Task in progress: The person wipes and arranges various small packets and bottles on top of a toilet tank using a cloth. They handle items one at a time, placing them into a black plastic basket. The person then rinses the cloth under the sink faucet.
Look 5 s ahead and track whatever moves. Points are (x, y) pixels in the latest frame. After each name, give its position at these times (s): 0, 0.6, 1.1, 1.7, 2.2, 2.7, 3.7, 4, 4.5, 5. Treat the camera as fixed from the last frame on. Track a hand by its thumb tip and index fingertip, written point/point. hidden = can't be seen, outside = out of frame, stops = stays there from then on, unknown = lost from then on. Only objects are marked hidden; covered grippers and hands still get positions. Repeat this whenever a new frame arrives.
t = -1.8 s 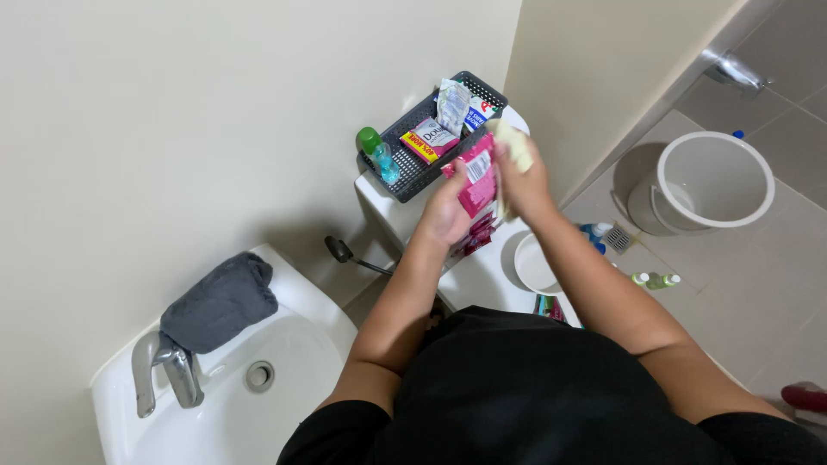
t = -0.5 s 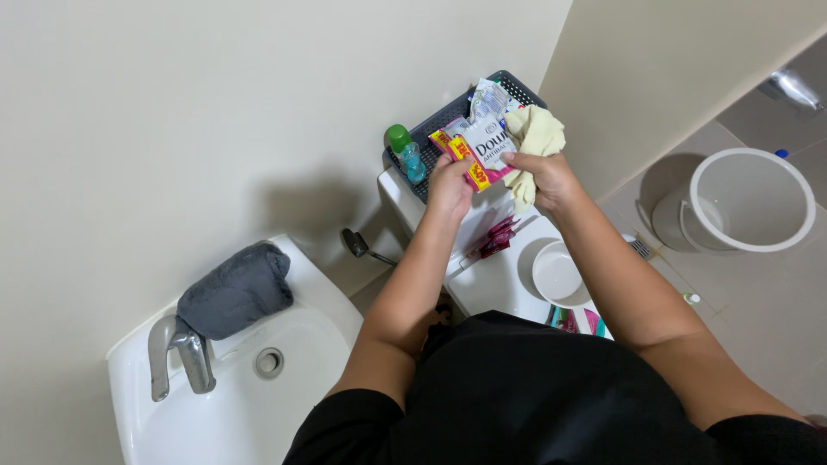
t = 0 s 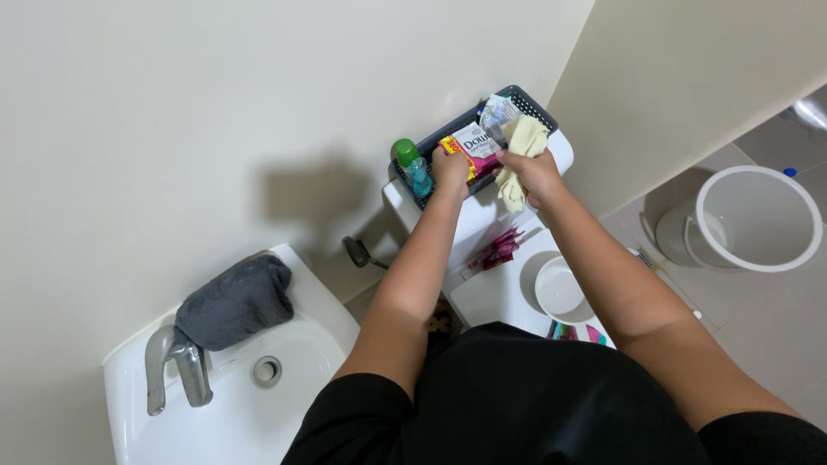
pale yellow cloth: (523, 142) (527, 145) (538, 153) (543, 152) (543, 156) (547, 157) (552, 254) (534, 291) (520, 297) (546, 279)
white and pink Downy sachet: (472, 150) (467, 148) (466, 152) (470, 146) (471, 148) (468, 151) (470, 167) stops
red Downy sachet with black back: (500, 248) (500, 248) (500, 248) (500, 248) (500, 248) (500, 248) (500, 248) (500, 248) (500, 248) (511, 261)
left hand: (464, 153)/(453, 140) (466, 148)/(443, 146) (460, 162)/(443, 155) (466, 163)/(452, 168) (466, 165)/(455, 164) (463, 167)/(453, 166) (500, 254)/(498, 252) (484, 292)/(484, 293) (491, 279)/(487, 270) (508, 256)/(508, 250)
right hand: (498, 154)/(517, 144) (500, 156)/(517, 147) (511, 165)/(527, 156) (513, 162)/(534, 156) (517, 165)/(537, 159) (523, 166)/(543, 158) (567, 236)/(550, 244) (550, 273)/(533, 280) (533, 283)/(521, 289) (559, 269)/(548, 271)

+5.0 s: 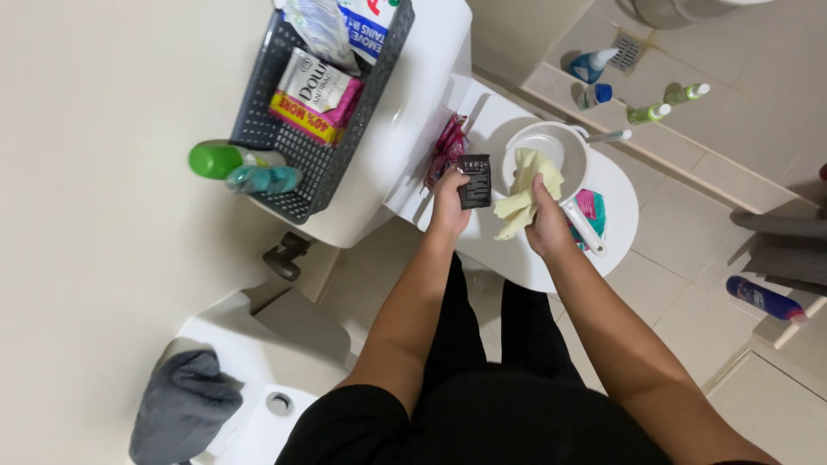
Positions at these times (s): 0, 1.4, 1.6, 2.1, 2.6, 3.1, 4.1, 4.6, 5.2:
pale yellow cloth: (527, 187) (611, 205) (554, 267) (650, 175) (588, 237) (534, 251) (506, 267) (516, 230) (534, 134)
red Downy sachet with black back: (474, 181) (526, 205) (529, 208) (535, 215) (506, 154) (461, 155) (459, 181) (472, 161) (462, 128)
left hand: (467, 178)/(465, 170) (509, 219)/(544, 158) (519, 218)/(548, 179) (498, 220)/(555, 183) (449, 199)/(466, 154) (421, 189)/(474, 167) (451, 192)/(488, 166) (434, 198)/(480, 173) (403, 182)/(433, 165)
right hand: (540, 173)/(527, 169) (620, 224)/(615, 165) (523, 279)/(542, 226) (645, 170)/(644, 144) (552, 246)/(588, 211) (535, 262)/(607, 164) (490, 281)/(495, 216) (475, 251)/(491, 195) (498, 160)/(510, 118)

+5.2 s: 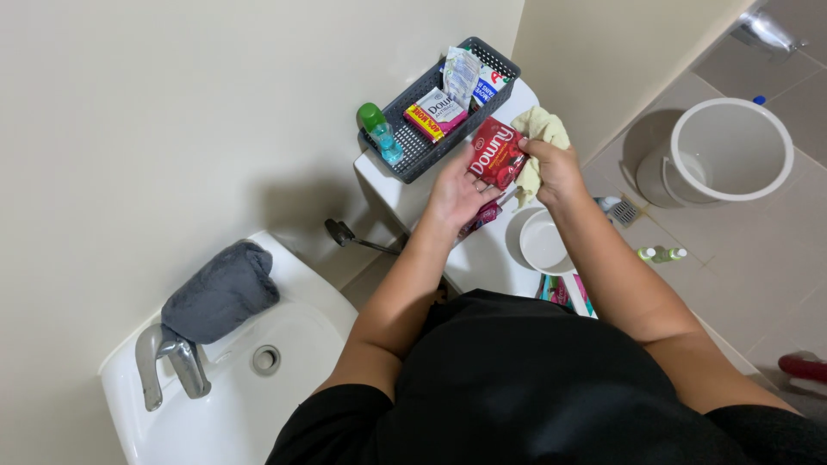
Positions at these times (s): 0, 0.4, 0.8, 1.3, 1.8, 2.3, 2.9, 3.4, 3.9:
pale yellow cloth: (543, 137) (507, 125) (489, 108) (491, 106) (527, 123) (526, 221) (505, 234) (511, 235) (576, 177)
red Downy sachet with black back: (498, 154) (462, 126) (445, 118) (447, 120) (431, 113) (443, 112) stops
pink Downy sachet: hidden hidden hidden hidden (483, 209) (483, 209) (483, 209) (490, 204) (526, 190)
left hand: (464, 140)/(479, 149) (453, 133)/(438, 127) (436, 123)/(420, 117) (450, 121)/(416, 121) (467, 117)/(435, 110) (475, 228)/(475, 228) (484, 249)/(483, 235) (489, 216)/(490, 207) (520, 184)/(525, 177)
right hand: (520, 145)/(532, 127) (486, 127)/(504, 111) (471, 109)/(486, 99) (477, 98)/(491, 100) (532, 99)/(521, 112) (540, 199)/(532, 208) (520, 217)/(511, 226) (529, 215)/(519, 225) (595, 169)/(583, 166)

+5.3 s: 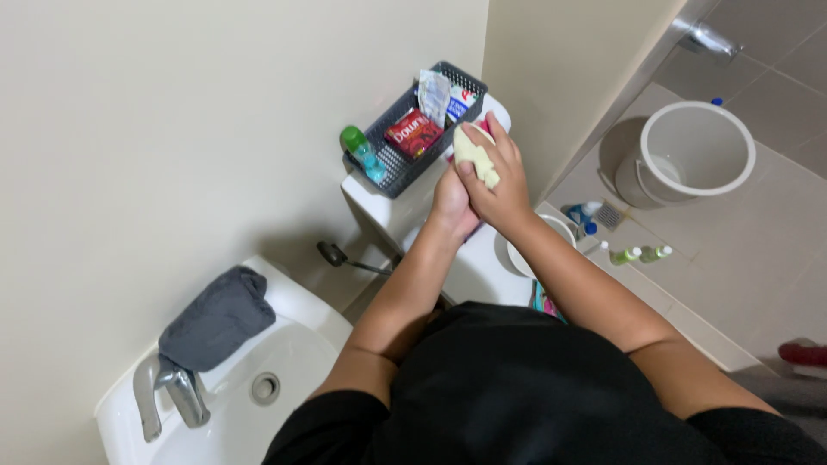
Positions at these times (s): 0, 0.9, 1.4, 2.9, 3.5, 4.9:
pale yellow cloth: (474, 154) (535, 133) (535, 122) (469, 160) (506, 116) (516, 119)
pink Downy sachet: (485, 127) (491, 128) (464, 159) (462, 190) (479, 181) (488, 166)
left hand: (457, 144)/(485, 138) (448, 128)/(468, 133) (437, 123)/(470, 107) (447, 133)/(487, 130) (465, 155)/(484, 146) (489, 168)/(491, 177)
right hand: (459, 165)/(463, 128) (505, 144)/(525, 114) (533, 119)/(534, 96) (448, 167)/(451, 134) (486, 117)/(503, 95) (492, 110)/(511, 108)

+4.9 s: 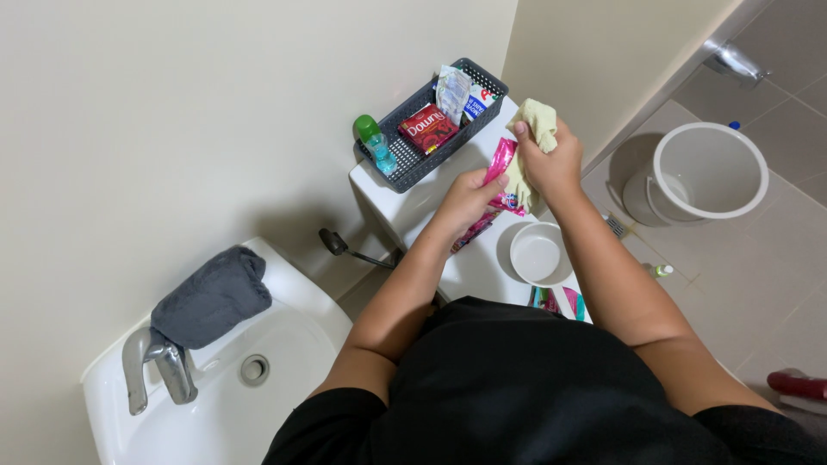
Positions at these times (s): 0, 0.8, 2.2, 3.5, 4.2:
pale yellow cloth: (536, 129) (481, 135) (478, 145) (515, 160) (528, 279)
pink Downy sachet: (504, 174) (441, 138) (435, 144) (453, 163) (453, 163)
left hand: (504, 176)/(506, 185) (450, 145)/(435, 139) (413, 133)/(420, 143) (464, 163)/(455, 158) (478, 290)/(476, 286)
right hand: (513, 118)/(532, 118) (468, 141)/(475, 121) (449, 122)/(472, 130) (524, 133)/(502, 145) (538, 268)/(525, 266)

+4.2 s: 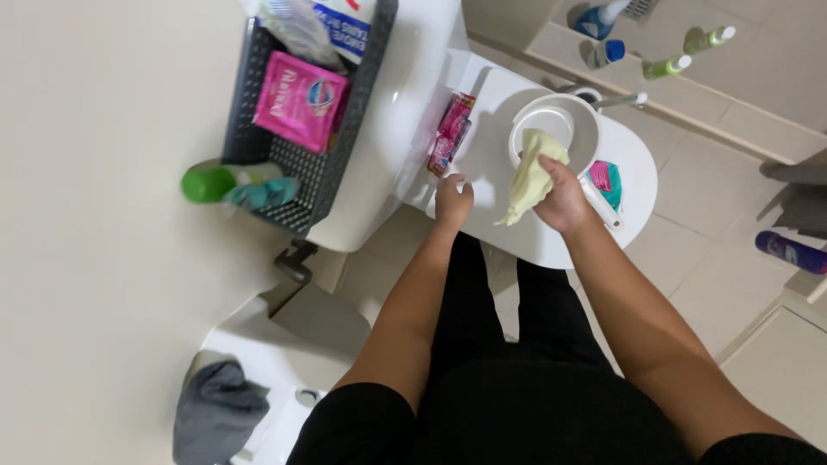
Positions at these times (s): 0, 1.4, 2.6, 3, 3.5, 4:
pale yellow cloth: (534, 172) (519, 180) (666, 211) outside (734, 229) (622, 228)
white and pink Downy sachet: (454, 124) (535, 122) (580, 201) (625, 166) (578, 141) (565, 219)
left hand: (469, 185)/(465, 178) (487, 150)/(522, 142) (572, 191)/(635, 133) (620, 224)/(632, 167) (567, 207)/(567, 94) (573, 218)/(629, 164)
right hand: (546, 155)/(525, 152) (502, 201)/(507, 145) (619, 242)/(652, 182) outside (650, 256)/(724, 188) (584, 265)/(607, 205)

